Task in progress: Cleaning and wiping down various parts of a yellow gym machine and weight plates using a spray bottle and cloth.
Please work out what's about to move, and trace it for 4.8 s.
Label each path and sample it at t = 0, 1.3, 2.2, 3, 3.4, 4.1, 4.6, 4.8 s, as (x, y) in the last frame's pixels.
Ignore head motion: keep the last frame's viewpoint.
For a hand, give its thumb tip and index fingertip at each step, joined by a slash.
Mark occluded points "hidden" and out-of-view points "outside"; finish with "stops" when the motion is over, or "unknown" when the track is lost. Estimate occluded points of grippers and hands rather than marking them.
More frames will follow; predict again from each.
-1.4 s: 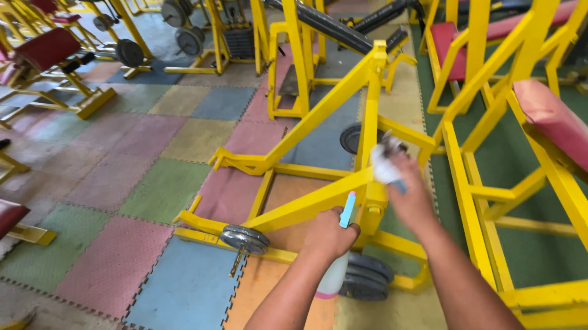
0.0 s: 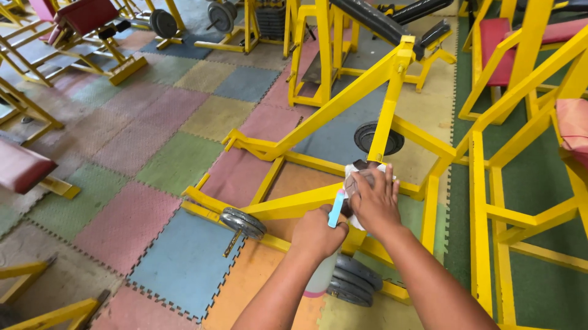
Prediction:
spray bottle with blue trigger head: (326, 249) (291, 240) (269, 242) (323, 263) (326, 278) (286, 273) (256, 253) (234, 254)
multicolored cleaning cloth: (366, 188) (360, 186) (340, 220) (391, 205) (385, 236) (367, 219) (328, 224) (311, 224)
left hand: (343, 224)/(337, 217) (307, 220)/(305, 215) (288, 227)/(289, 218) (345, 255)/(347, 237) (348, 270)/(351, 257) (301, 257)/(301, 247) (262, 247)/(265, 243) (246, 251)/(248, 239)
right hand: (355, 197)/(355, 174) (347, 189)/(365, 167) (320, 233)/(317, 221) (384, 211)/(392, 193) (382, 249)/(375, 231) (346, 218)/(349, 204) (313, 233)/(316, 216) (300, 234)/(302, 217)

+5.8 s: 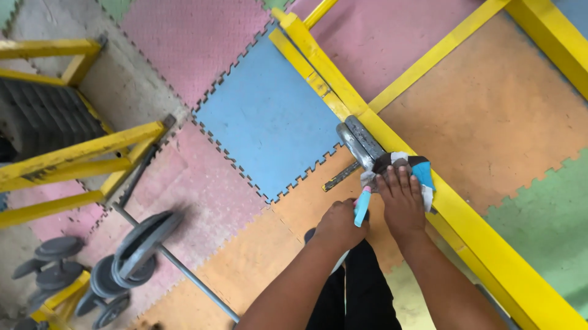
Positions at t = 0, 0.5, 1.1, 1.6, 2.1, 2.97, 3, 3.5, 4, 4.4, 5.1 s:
spray bottle with blue trigger head: (349, 227) (345, 216) (336, 200) (334, 196) (340, 198) (342, 191) (341, 190) (338, 175) (350, 176) (385, 205) (338, 193)
multicolored cleaning cloth: (401, 179) (394, 174) (375, 156) (365, 131) (401, 175) (404, 158) (405, 159) (364, 119) (377, 128) (466, 184) (422, 153)
left hand: (366, 220)/(359, 205) (355, 201)/(346, 198) (355, 191)/(343, 183) (351, 189)/(337, 175) (362, 195)/(352, 179) (364, 187)/(352, 173) (364, 186)/(351, 173) (359, 172)/(347, 163) (374, 172)/(363, 163) (413, 211)/(404, 200) (373, 201)/(366, 188)
right hand: (391, 196)/(381, 176) (386, 196)/(377, 175) (356, 172)/(362, 151) (353, 152)/(351, 131) (415, 195)/(404, 177) (413, 172)/(396, 154) (417, 176)/(399, 158) (361, 129)/(357, 127) (388, 149)/(373, 137) (469, 192)/(448, 176) (456, 152)/(435, 140)

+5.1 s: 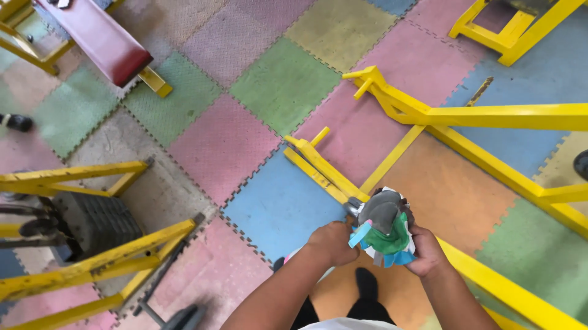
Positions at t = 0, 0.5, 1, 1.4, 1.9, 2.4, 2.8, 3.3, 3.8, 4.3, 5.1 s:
spray bottle with blue trigger head: (335, 246) (277, 207) (277, 164) (271, 123) (254, 80) (212, 39) (205, 20) outside outside outside outside
multicolored cleaning cloth: (386, 225) (335, 200) (328, 160) (320, 125) (302, 89) (261, 51) (251, 34) (267, 22) (275, 22) outside outside
left hand: (355, 248)/(351, 243) (296, 211)/(294, 200) (288, 163)/(289, 155) (281, 122)/(284, 117) (262, 78)/(266, 76) (217, 37)/(226, 33) (209, 17)/(220, 15) outside outside outside outside
right hand: (405, 224)/(392, 217) (355, 194)/(345, 187) (347, 158)/(338, 152) (340, 122)/(332, 116) (319, 86)/(312, 80) (273, 51)/(269, 46) (263, 35)/(259, 31) (280, 22)/(276, 16) (288, 26)/(286, 18) (283, 2)/outside outside

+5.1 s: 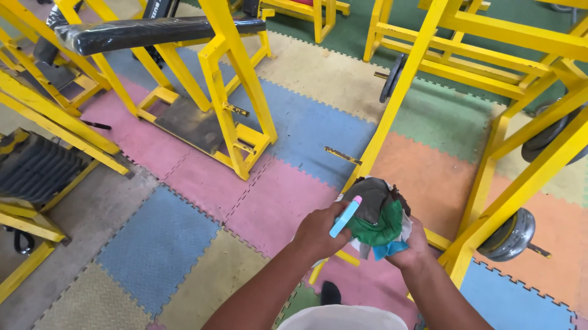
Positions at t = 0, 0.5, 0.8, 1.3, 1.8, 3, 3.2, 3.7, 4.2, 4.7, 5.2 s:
spray bottle with blue trigger head: (333, 231) (321, 185) (315, 170) (273, 130) (267, 106) (334, 32) (343, 31) (337, 7) outside outside outside
multicolored cleaning cloth: (375, 217) (370, 180) (359, 168) (313, 135) (303, 106) (378, 31) (390, 35) (381, 40) (351, 15) (342, 18) (348, 8)
left hand: (349, 232)/(347, 204) (334, 183)/(337, 158) (324, 171)/(332, 149) (283, 128)/(296, 115) (274, 104)/(289, 96) (343, 30)/(352, 23) (352, 28)/(362, 23) outside/(361, 0) outside outside outside
right hand: (399, 204)/(382, 199) (389, 167)/(374, 162) (381, 156)/(367, 148) (333, 125)/(323, 117) (323, 91)/(311, 83) (397, 26)/(390, 16) (409, 33)/(405, 22) (394, 43)/(395, 33) (365, 14)/(366, 9) (350, 16)/(355, 16) (355, 5)/(359, 7)

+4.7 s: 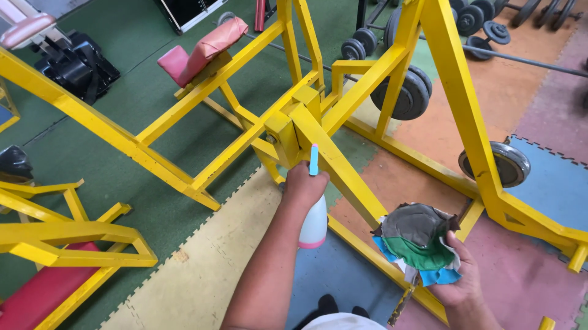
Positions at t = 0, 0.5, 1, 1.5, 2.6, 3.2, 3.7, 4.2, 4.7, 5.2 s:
spray bottle with blue trigger head: (313, 204) (300, 197) (285, 195) (249, 182) (251, 191) (286, 214) (299, 232) (312, 239) (310, 238) (297, 196)
multicolored cleaning cloth: (418, 242) (393, 226) (357, 213) (343, 169) (323, 159) (376, 247) (389, 273) (391, 282) (391, 279) (331, 177)
left hand: (324, 173)/(315, 169) (313, 166)/(305, 165) (307, 173)/(303, 172) (270, 168)/(275, 160) (273, 182)/(285, 173) (311, 207)/(313, 203) (323, 218)/(322, 215) (337, 233)/(337, 229) (334, 230)/(334, 220) (319, 190)/(325, 186)
right hand: (450, 233)/(430, 224) (417, 218)/(404, 212) (363, 218)/(369, 208) (333, 184)/(348, 171) (308, 180)/(324, 156) (377, 256)/(391, 243) (386, 282)/(404, 271) (388, 290)/(404, 279) (386, 285)/(406, 273) (314, 197)/(328, 176)

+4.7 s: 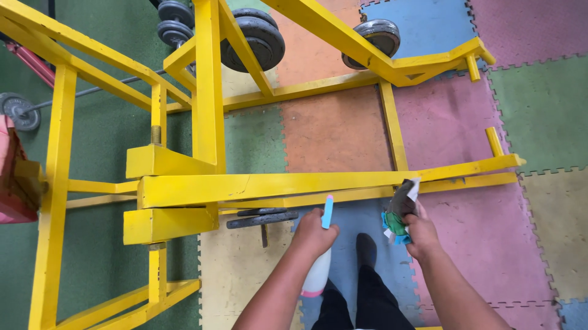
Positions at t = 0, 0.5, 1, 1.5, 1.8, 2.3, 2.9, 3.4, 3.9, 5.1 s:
spray bottle with blue trigger head: (320, 251) (285, 247) (299, 246) (321, 241) (326, 232) (314, 239) (255, 282) (233, 295) (238, 304) (335, 293)
multicolored cleaning cloth: (401, 211) (286, 181) (345, 171) (371, 188) (319, 188) (350, 171) (229, 182) (239, 171) (295, 181) (275, 183)
left hand: (333, 225)/(323, 213) (299, 222)/(297, 208) (313, 224)/(309, 210) (335, 227)/(330, 219) (338, 215)/(336, 201) (326, 217)/(318, 206) (261, 251)/(257, 242) (238, 265)/(235, 257) (243, 279)/(248, 260) (329, 262)/(320, 256)
right hand: (403, 220)/(406, 195) (289, 210)/(284, 183) (340, 190)/(341, 163) (378, 209)/(377, 184) (319, 212)/(317, 190) (359, 174)/(352, 166) (258, 203)/(230, 190) (258, 199)/(232, 180) (310, 202)/(281, 195) (302, 201)/(268, 198)

